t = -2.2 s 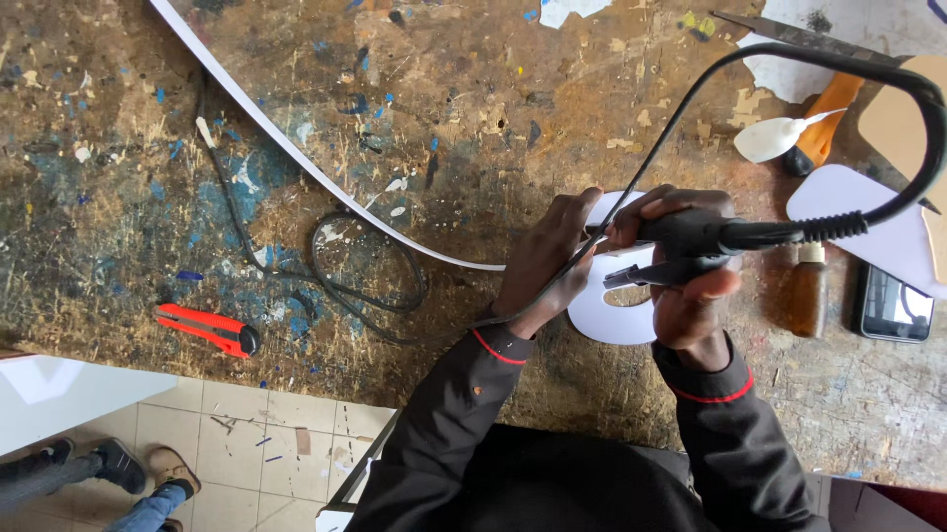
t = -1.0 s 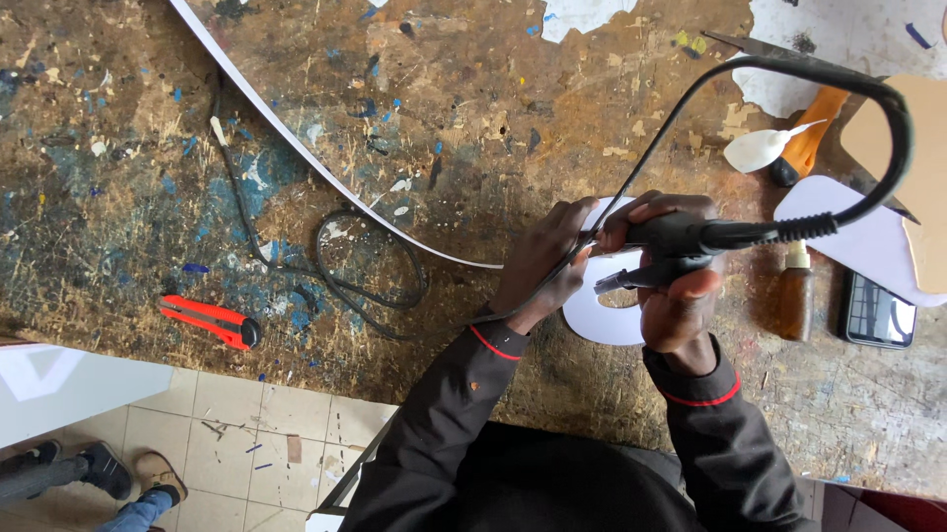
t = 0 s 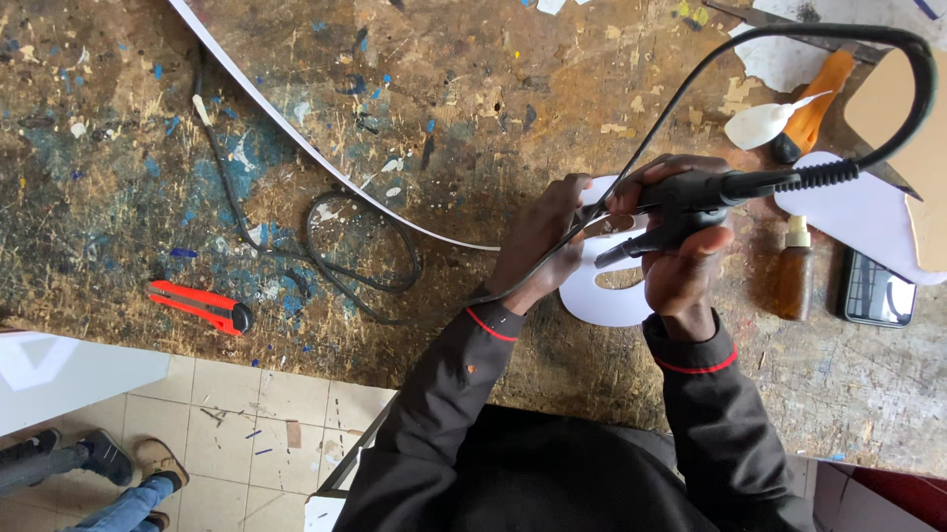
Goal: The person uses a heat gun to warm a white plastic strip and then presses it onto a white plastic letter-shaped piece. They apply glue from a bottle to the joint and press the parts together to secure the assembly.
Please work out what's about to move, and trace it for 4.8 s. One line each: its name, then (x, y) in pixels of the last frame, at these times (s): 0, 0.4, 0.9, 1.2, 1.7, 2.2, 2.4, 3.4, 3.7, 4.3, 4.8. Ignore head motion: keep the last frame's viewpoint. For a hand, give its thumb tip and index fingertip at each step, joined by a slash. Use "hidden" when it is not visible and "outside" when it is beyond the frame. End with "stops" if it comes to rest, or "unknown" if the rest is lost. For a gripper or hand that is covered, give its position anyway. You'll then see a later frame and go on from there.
black corded heating tool: (685, 202) (685, 204) (680, 204) (674, 204) (664, 214) (673, 211) (674, 209) (659, 231) (667, 219) (666, 200) (676, 204)
long white plastic strip: (331, 170) (333, 170) (333, 171) (335, 174) (339, 180) (338, 180) (340, 181) (339, 180) (335, 177) (336, 176) (361, 151)
right hand: (727, 248)/(650, 180) (726, 252)/(652, 181) (722, 245)/(645, 181) (710, 247)/(637, 183) (705, 258)/(633, 191) (711, 255)/(637, 190) (714, 255)/(639, 188) (703, 277)/(629, 206) (712, 266)/(633, 196) (699, 240)/(627, 181) (723, 245)/(643, 183)

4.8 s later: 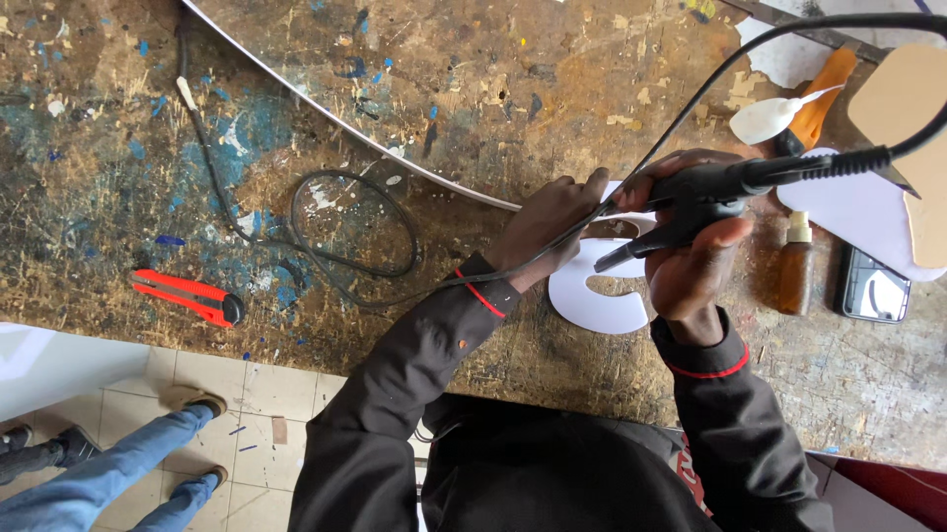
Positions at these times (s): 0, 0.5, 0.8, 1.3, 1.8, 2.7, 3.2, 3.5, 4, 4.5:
black corded heating tool: (695, 195) (685, 207) (690, 203) (705, 199) (707, 205) (692, 216) (706, 217) stops
long white plastic strip: (361, 137) (363, 141) (363, 141) (367, 141) (371, 146) (361, 135) (368, 143) (371, 146) (387, 155) (385, 153)
left hand: (578, 221)/(602, 180) (580, 220)/(602, 183) (595, 224)/(605, 189) (598, 222)/(606, 201) (597, 225)/(605, 208) (600, 227)/(594, 216) (592, 226)/(593, 215) (585, 227)/(588, 217) (586, 232)/(619, 177) (577, 226)/(617, 156)
right hand: (746, 237)/(658, 174) (721, 250)/(649, 185) (734, 248)/(652, 185) (749, 238)/(663, 177) (750, 247)/(663, 181) (736, 265)/(653, 192) (745, 270)/(661, 194) (744, 263)/(657, 193) (750, 261)/(666, 190) (738, 266)/(668, 188)

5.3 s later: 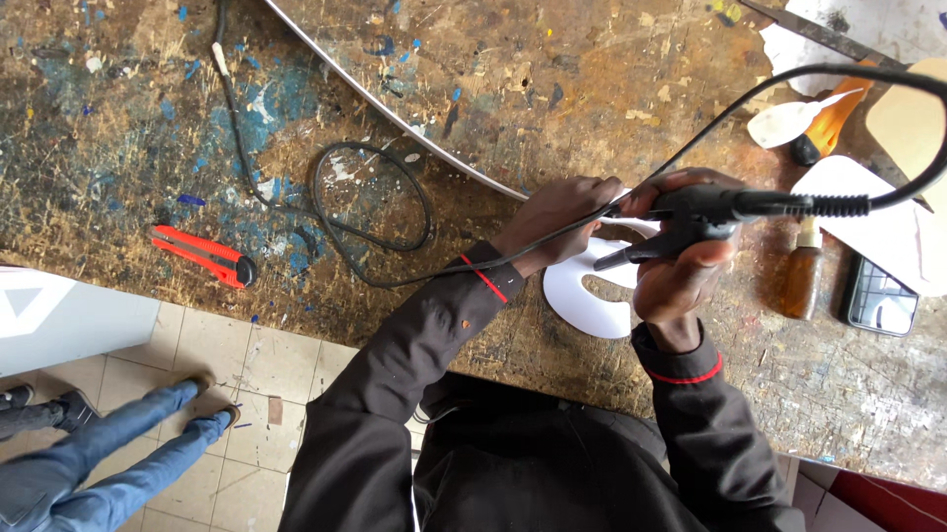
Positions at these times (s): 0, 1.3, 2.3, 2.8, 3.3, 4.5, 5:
black corded heating tool: (695, 213) (714, 210) (705, 206) (709, 210) (713, 208) (696, 200) (708, 193)
long white plastic strip: (401, 124) (410, 133) (411, 132) (420, 135) (434, 129) (496, 129) (499, 133)
left hand: (593, 218)/(603, 209) (585, 214)/(618, 194) (606, 219)/(625, 195) (590, 221)/(633, 188) stops
right hand: (720, 254)/(670, 189) (745, 253)/(694, 186) (727, 248)/(674, 178) (736, 260)/(672, 186) (749, 253)/(670, 184) (718, 243)/(666, 181) (741, 232)/(676, 172)

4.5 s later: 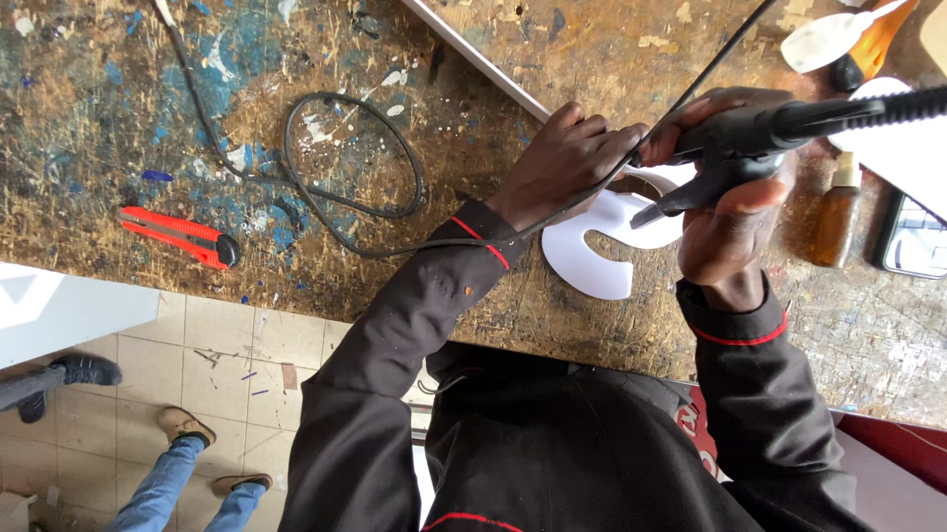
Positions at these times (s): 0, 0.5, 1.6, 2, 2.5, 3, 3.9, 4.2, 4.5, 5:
black corded heating tool: (737, 143) (745, 121) (817, 86) hidden hidden hidden hidden hidden outside outside
long white plastic strip: (488, 68) (492, 73) (496, 71) (491, 54) (453, 8) (455, 6) (445, 9) outside outside outside
white plastic letter e: (610, 216) (600, 214) (607, 217) (624, 219) (642, 222) (656, 223) (678, 230) (691, 234) (683, 228) (703, 208)
left hand: (613, 150)/(642, 125) (603, 146)/(642, 126) (618, 149)/(644, 139) (655, 184)/(650, 160) (662, 178)/(647, 167) (683, 177)/(659, 173) (679, 173)/(677, 175) (675, 178)/(683, 176) (660, 181)/(679, 164) (688, 149)/(687, 154)
right hand: (769, 198)/(695, 120) (800, 183)/(708, 109) (793, 171)/(710, 102) (839, 200)/(736, 125) (870, 202)/(739, 118) (905, 206)/(774, 129) outside/(834, 134) outside (622, 27)/outside (767, 76)/(778, 24)

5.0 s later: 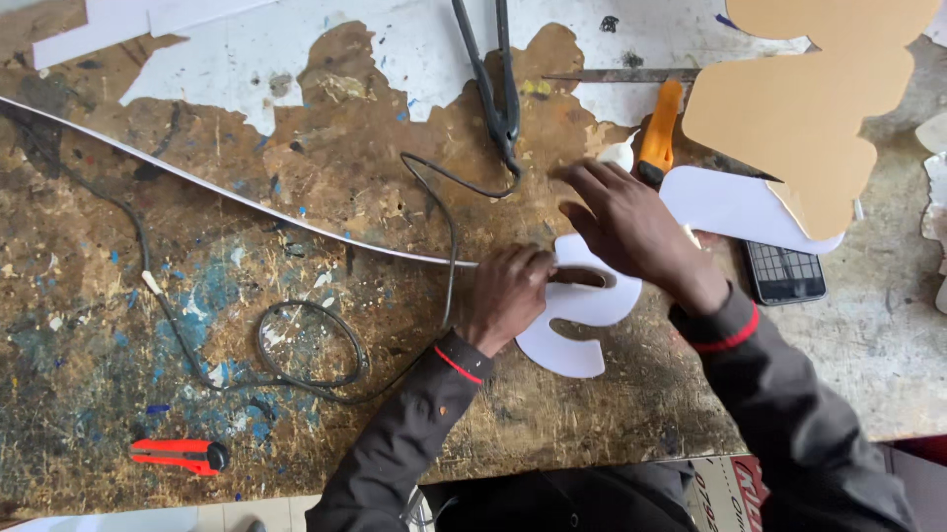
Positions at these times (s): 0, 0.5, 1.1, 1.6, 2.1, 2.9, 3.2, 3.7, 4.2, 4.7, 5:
long white plastic strip: (266, 210) (318, 221) (341, 209) (356, 203) (361, 207) (353, 207) (354, 208) (361, 198) (367, 190) (361, 189) (352, 187)
white plastic letter e: (579, 304) (575, 287) (598, 278) (602, 277) (602, 279) (612, 272) stops
left hand: (547, 265)/(549, 268) (541, 252)/(557, 243) (539, 249)/(557, 244) (535, 248)/(554, 247) (534, 251)/(558, 243) (541, 262)/(559, 254) (539, 264)/(558, 255) (541, 260)/(561, 253) (539, 258)/(559, 253) stops
right hand: (561, 210)/(551, 178) (594, 280)/(580, 244) (602, 264)/(570, 248) (608, 263)/(569, 247) (604, 265)/(566, 243) (581, 277)/(571, 250) (583, 259)/(588, 258) (581, 264)/(579, 257) (582, 255)/(591, 260) (581, 261)/(584, 247) (591, 260)/(580, 238)

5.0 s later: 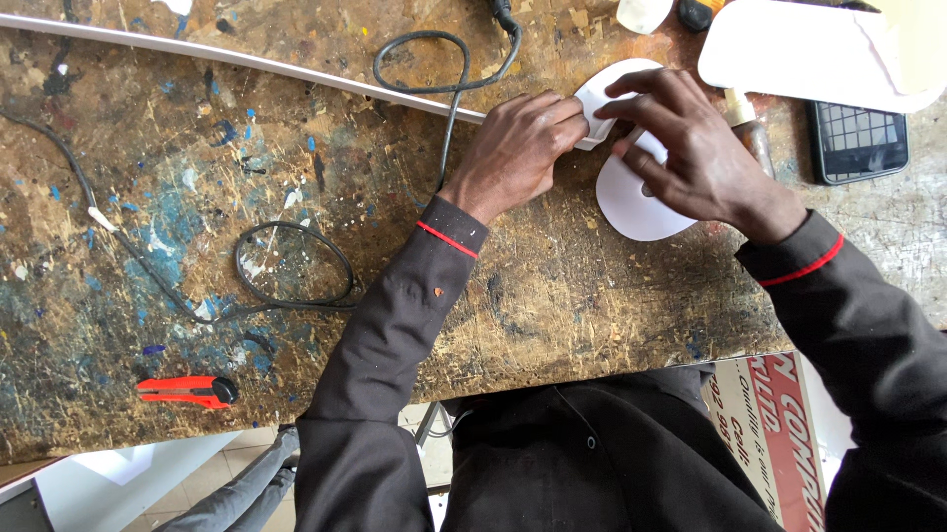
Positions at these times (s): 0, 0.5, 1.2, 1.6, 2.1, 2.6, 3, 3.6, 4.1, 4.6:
long white plastic strip: (296, 72) (282, 71) (264, 77) (257, 71) (282, 64) (327, 77) (352, 55) (374, 48) (331, 56) (263, 76)
white plastic letter e: (636, 152) (633, 151) (645, 144) (651, 139) (643, 137) (630, 125) (622, 105) (626, 100) (646, 109) (642, 148)
small white glue bottle: (644, 12) (644, 12) (644, 12) outside outside (631, 16) (594, 31) (599, 28) outside (615, 5)
left hand: (545, 139)/(574, 139) (556, 143)/(583, 124) (559, 150)/(589, 117) (563, 142)/(581, 129) (578, 157)/(579, 140) (582, 146)/(575, 142) (575, 101)/(575, 113) (582, 103)/(570, 120) (578, 124)/(573, 134) (560, 149)/(572, 142)
right hand: (614, 145)/(599, 115) (601, 153)/(617, 83) (636, 147)/(641, 57) (644, 31)/outside outside (603, 14)/(612, 20) (567, 37)/(576, 38) (570, 32)/(584, 37) outside (595, 30)/outside

